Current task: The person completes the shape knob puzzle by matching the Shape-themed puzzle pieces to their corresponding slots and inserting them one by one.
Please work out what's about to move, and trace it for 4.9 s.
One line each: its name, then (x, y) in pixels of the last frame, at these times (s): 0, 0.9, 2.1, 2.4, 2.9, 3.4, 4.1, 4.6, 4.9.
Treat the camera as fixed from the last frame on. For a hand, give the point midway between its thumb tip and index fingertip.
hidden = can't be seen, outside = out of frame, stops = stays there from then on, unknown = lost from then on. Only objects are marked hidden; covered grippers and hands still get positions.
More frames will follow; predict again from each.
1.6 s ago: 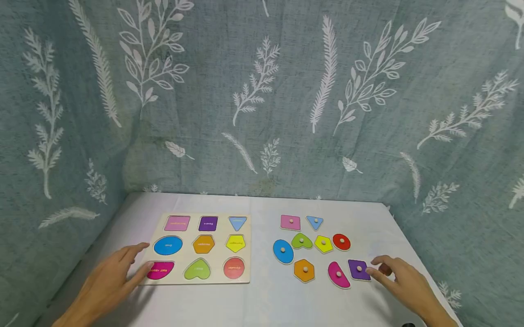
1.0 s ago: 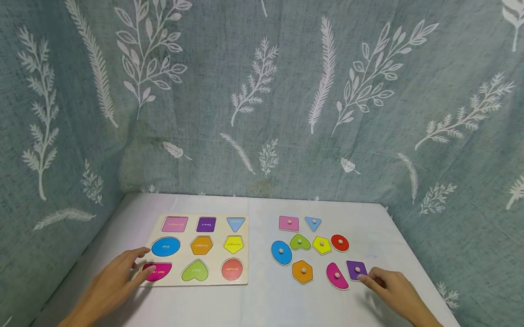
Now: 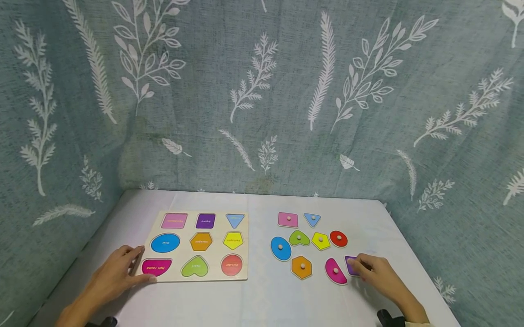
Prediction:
red circle puzzle piece: (338, 239) (338, 239) (338, 239) (338, 239) (338, 239) (337, 239) (334, 238) (326, 238) (320, 238)
right hand: (344, 265) (332, 261) (335, 243) (333, 243) (334, 240) (331, 237) (328, 237) (320, 238) (315, 237)

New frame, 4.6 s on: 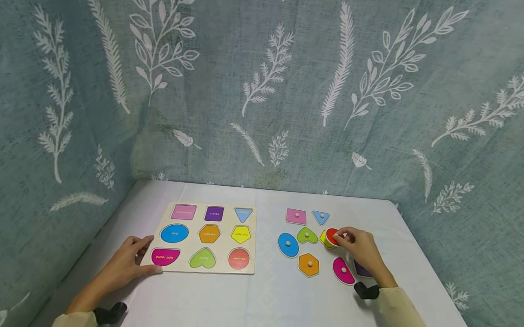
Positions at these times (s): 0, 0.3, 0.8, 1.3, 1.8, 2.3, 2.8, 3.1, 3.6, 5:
red circle puzzle piece: (335, 237) (329, 236) (325, 233) (315, 232) (304, 232) (291, 232) (281, 236) (272, 238) (255, 243) (240, 256)
right hand: (329, 236) (324, 235) (320, 233) (309, 232) (298, 231) (285, 233) (274, 236) (266, 237) (250, 244) (234, 255)

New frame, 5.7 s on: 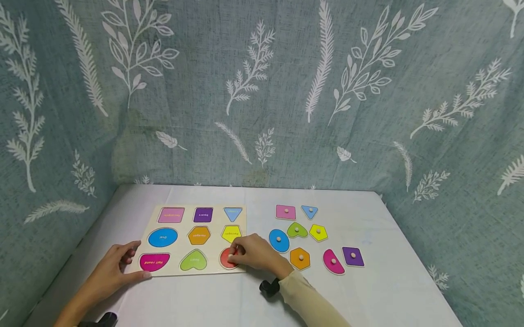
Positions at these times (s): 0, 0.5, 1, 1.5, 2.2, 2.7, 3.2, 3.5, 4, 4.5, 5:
right hand: (225, 258) (224, 260) (247, 252) (291, 249) (304, 256) (304, 247) (292, 233) (288, 231) (289, 229) (291, 228) (281, 228)

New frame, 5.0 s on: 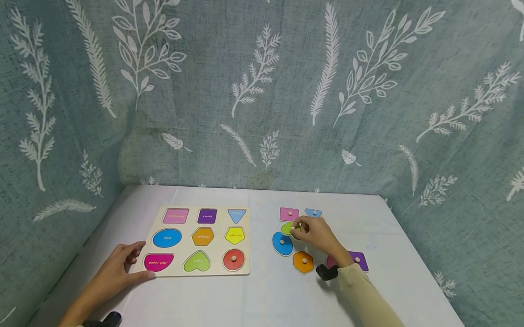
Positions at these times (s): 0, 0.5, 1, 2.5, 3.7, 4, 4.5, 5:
green heart puzzle piece: (291, 229) (279, 232) (263, 234) (217, 251) (196, 262) stops
right hand: (285, 230) (273, 233) (257, 236) (212, 252) (193, 262) (190, 263) (190, 263) (194, 261)

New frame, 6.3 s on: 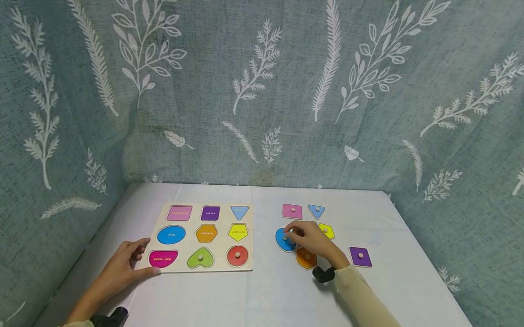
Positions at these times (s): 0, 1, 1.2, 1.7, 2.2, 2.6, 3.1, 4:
magenta semicircle puzzle piece: (340, 262) (340, 262) (340, 262) (340, 262) (340, 261) (340, 261) (332, 256) (306, 245)
right hand: (279, 234) (319, 248) (325, 251) (332, 261) (333, 262) (333, 262) (325, 255) (300, 247)

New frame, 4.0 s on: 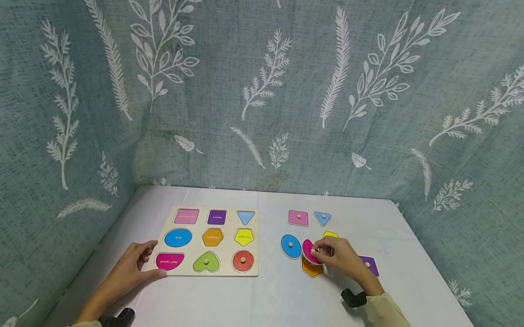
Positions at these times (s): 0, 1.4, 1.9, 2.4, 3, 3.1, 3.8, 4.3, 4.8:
magenta semicircle puzzle piece: (312, 252) (273, 245) (253, 247) (233, 252) (209, 255) (206, 255) (191, 260) (179, 256) (172, 259)
right hand: (306, 253) (266, 246) (248, 248) (228, 252) (206, 255) (203, 255) (188, 259) (176, 257) (169, 258)

